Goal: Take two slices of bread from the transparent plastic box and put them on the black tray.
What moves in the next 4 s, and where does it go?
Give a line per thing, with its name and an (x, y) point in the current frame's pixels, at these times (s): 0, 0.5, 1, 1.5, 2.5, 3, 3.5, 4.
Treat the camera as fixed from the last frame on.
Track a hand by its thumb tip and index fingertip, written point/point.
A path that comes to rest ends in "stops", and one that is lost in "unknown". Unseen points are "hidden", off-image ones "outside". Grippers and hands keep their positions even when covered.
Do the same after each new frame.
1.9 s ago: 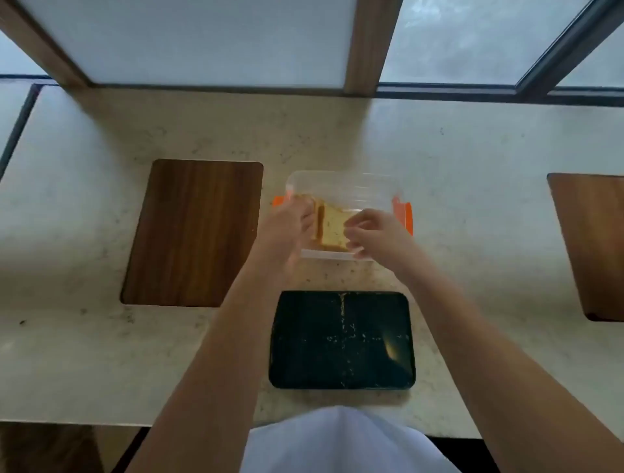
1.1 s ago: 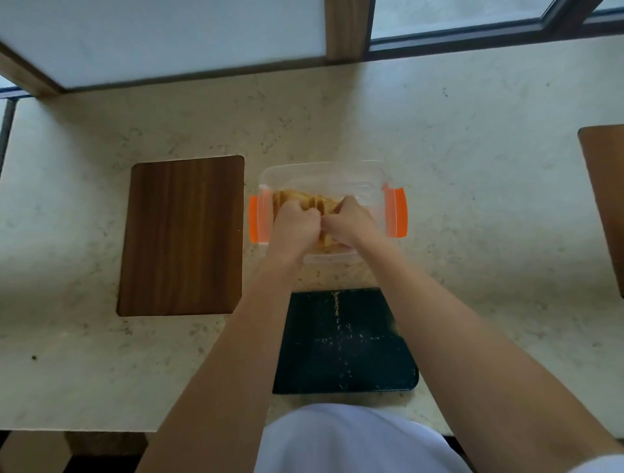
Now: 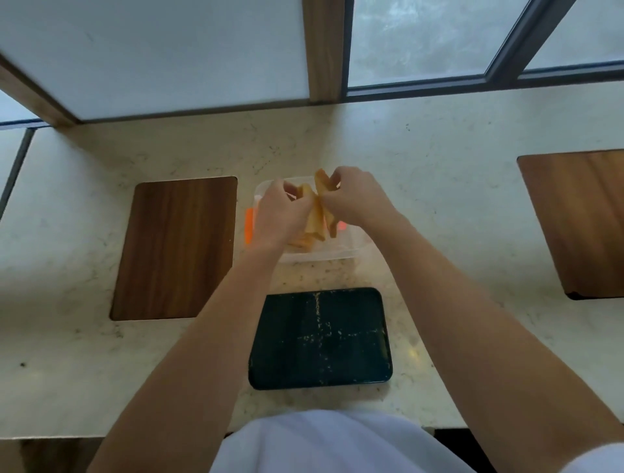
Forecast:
pale bread slice: (327, 203) (327, 311) (295, 318) (280, 316) (275, 315) stops
pale bread slice: (311, 213) (268, 313) (230, 339) (211, 342) (222, 360) (230, 359) (283, 362) (287, 365)
left hand: (308, 191)/(302, 190) (250, 303)/(252, 294) (210, 338)/(214, 330) (193, 339)/(192, 332) (201, 352)/(206, 344) (210, 352)/(214, 344) (267, 356)/(268, 343) (265, 358)/(265, 347)
right hand: (320, 190)/(327, 191) (344, 311)/(337, 300) (311, 322)/(313, 316) (295, 320)/(309, 309) (285, 336)/(291, 298) (283, 337)/(289, 300) (313, 360)/(312, 361) (307, 359)/(310, 358)

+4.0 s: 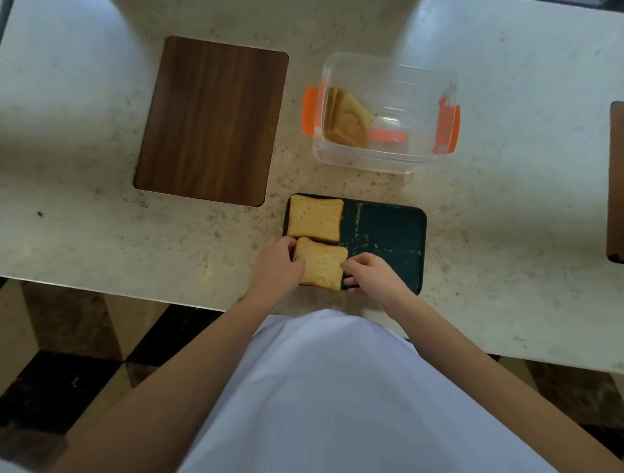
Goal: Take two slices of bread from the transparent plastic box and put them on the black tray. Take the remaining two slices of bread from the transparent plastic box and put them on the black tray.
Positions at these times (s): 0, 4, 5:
brown crust-end bread slice: (351, 120) (420, 156) (378, 246)
pale bread slice: (332, 113) (406, 133) (366, 242)
left hand: (300, 253)/(300, 244) (422, 146)/(401, 111) (384, 233)/(356, 221)
right hand: (342, 262)/(343, 263) (420, 137)/(398, 141) (376, 245)/(368, 243)

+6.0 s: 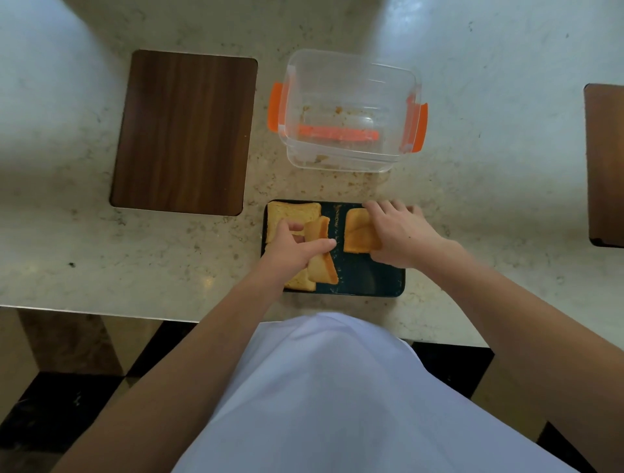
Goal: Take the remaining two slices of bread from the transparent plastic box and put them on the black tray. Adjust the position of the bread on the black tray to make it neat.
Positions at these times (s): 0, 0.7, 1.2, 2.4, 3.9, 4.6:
pale bread slice: (320, 252) (320, 249) (330, 247) (370, 270) (378, 271) (378, 271)
left hand: (333, 240)/(305, 225) (337, 238)/(308, 223) (348, 235)/(311, 201) (349, 267)/(346, 279) (339, 268)/(341, 261) (343, 282)/(344, 287)
right hand: (372, 255)/(365, 205) (380, 244)/(377, 205) (417, 223)/(427, 211) (396, 262)/(395, 260) (387, 280)/(385, 269) (368, 280)/(364, 270)

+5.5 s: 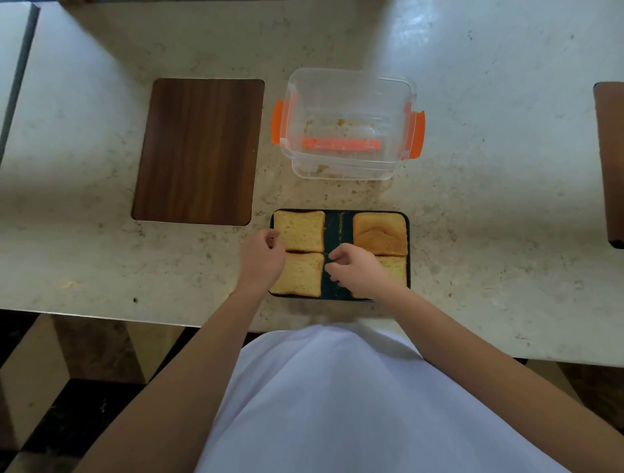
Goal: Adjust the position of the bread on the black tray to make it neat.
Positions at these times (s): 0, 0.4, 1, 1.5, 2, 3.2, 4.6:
left hand: (275, 240)/(276, 231) (282, 246)/(277, 239) (281, 237)/(274, 224) (292, 234)/(287, 224) (274, 264)/(278, 258) (288, 243)/(283, 230) (350, 234)/(356, 225)
right hand: (328, 263)/(330, 254) (315, 267)/(329, 276) (333, 246)/(331, 233) (331, 242)/(337, 230) (327, 279)/(329, 271) (319, 250)/(327, 241) (383, 238)/(393, 231)

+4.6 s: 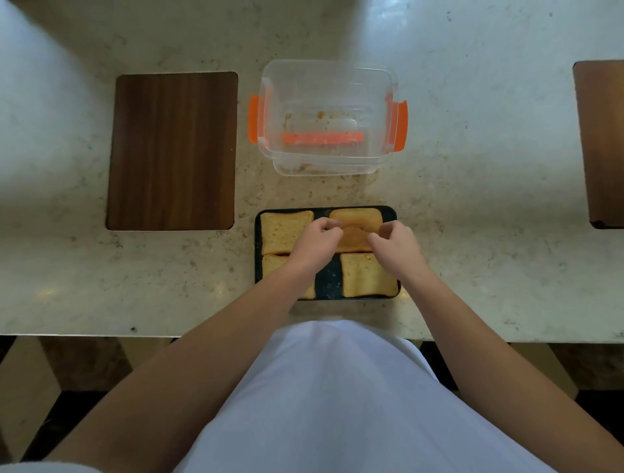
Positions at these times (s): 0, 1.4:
left hand: (337, 233)/(343, 222) (342, 246)/(331, 228)

